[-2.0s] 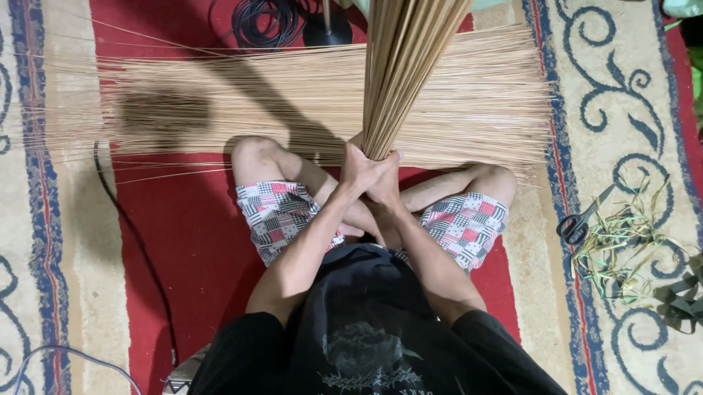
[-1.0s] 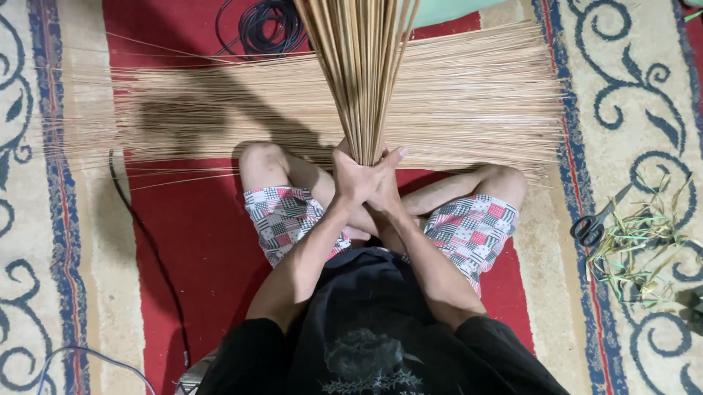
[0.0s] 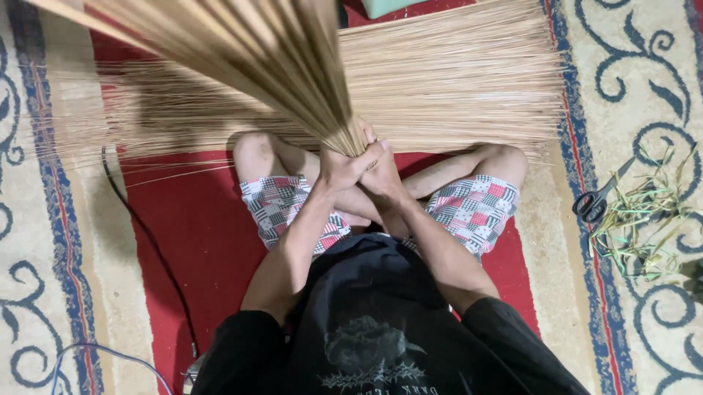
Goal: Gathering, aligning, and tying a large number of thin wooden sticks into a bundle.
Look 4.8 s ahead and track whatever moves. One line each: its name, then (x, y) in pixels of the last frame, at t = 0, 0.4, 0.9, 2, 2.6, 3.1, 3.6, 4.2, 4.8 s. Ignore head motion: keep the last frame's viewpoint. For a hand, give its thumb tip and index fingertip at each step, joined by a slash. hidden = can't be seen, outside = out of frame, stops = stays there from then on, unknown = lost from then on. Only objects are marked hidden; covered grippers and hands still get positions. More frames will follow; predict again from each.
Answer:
bundle of thin wooden sticks: (269, 49) (180, 171) (245, 206) (299, 234) (327, 215) (404, 204) (449, 177) (456, 171) (456, 170)
left hand: (382, 141)/(370, 138) (346, 192)/(331, 179) (390, 233)/(400, 199) (383, 244)/(389, 217) (400, 236)/(408, 213) (495, 218)/(494, 197) (545, 186)/(537, 163) (553, 185)/(538, 167) (558, 185)/(540, 165)
right hand: (351, 161)/(359, 157) (393, 186)/(389, 172) (439, 225)/(438, 215) (459, 237)/(454, 234) (472, 226)/(472, 223) (533, 222)/(544, 188) (619, 217)/(633, 218) outside outside

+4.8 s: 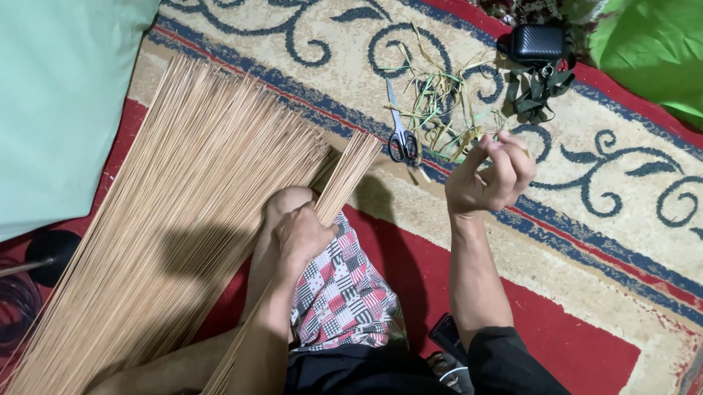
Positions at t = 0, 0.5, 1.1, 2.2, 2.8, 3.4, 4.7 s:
bundle of thin wooden sticks: (248, 327) (247, 330) (248, 331) (247, 336) (238, 349) (235, 356) (231, 365)
bright green tying strip: hidden (448, 165) (448, 165) (444, 164) (441, 148) (553, 151) (520, 192)
right hand: (489, 136)/(491, 142) (440, 163)/(440, 155) (465, 160)/(465, 157) (415, 174)/(421, 161) (436, 142)/(437, 129) (433, 147)/(477, 125) (383, 151)/(392, 146)

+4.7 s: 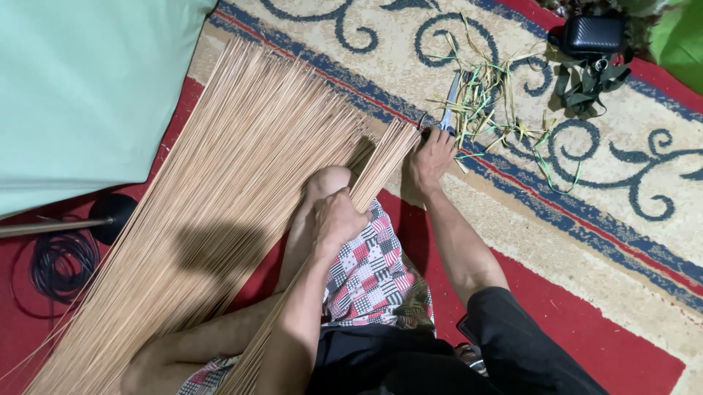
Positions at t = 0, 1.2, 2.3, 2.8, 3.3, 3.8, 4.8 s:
bundle of thin wooden sticks: (269, 324) (252, 359) (231, 391) outside outside (230, 394) outside
yellow-green tying strip: (424, 127) (413, 172) (358, 214) (354, 231) (345, 246) (348, 247) (343, 283)
left hand: (370, 216)/(352, 199) (347, 247)/(333, 229) (345, 271)/(336, 221) (330, 264)/(316, 221) (328, 281)/(315, 236) (328, 287)/(321, 246) (328, 328)/(328, 287)
right hand: (421, 139)/(431, 134) (420, 164)/(412, 155) (366, 234)/(358, 231) (390, 238)/(384, 235) (369, 251)/(371, 265) (376, 272)/(365, 271) (350, 288)/(333, 287)

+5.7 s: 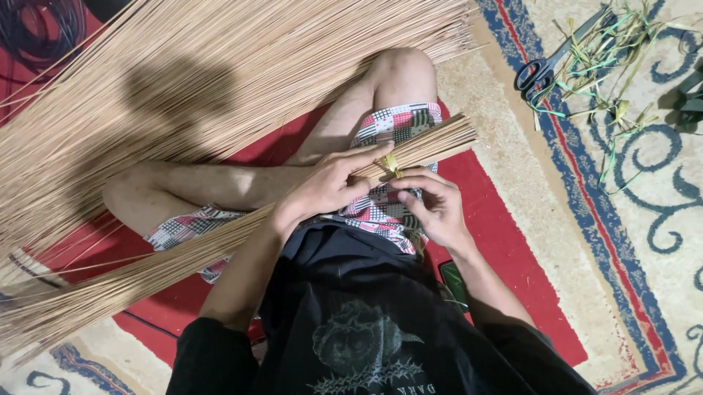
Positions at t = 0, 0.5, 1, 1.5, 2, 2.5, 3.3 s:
bundle of thin wooden sticks: (214, 246) (220, 244) (223, 244) (221, 238) (217, 234) (245, 221) (290, 191)
yellow-green tying strip: (390, 163) (392, 165) (390, 155) (390, 150) (378, 145) (392, 151) (397, 145)
left hand: (365, 180)/(395, 142) (386, 150)/(388, 162) (377, 126)/(388, 129) (386, 130)/(391, 130) (385, 134)/(384, 139) (417, 125)/(429, 117) (429, 116)/(467, 100)
right hand: (398, 198)/(393, 186) (391, 188)/(388, 180) (402, 178)/(396, 177) (393, 157)/(386, 158) (378, 149)/(376, 146) (393, 154)/(387, 151) (400, 151)/(393, 149)

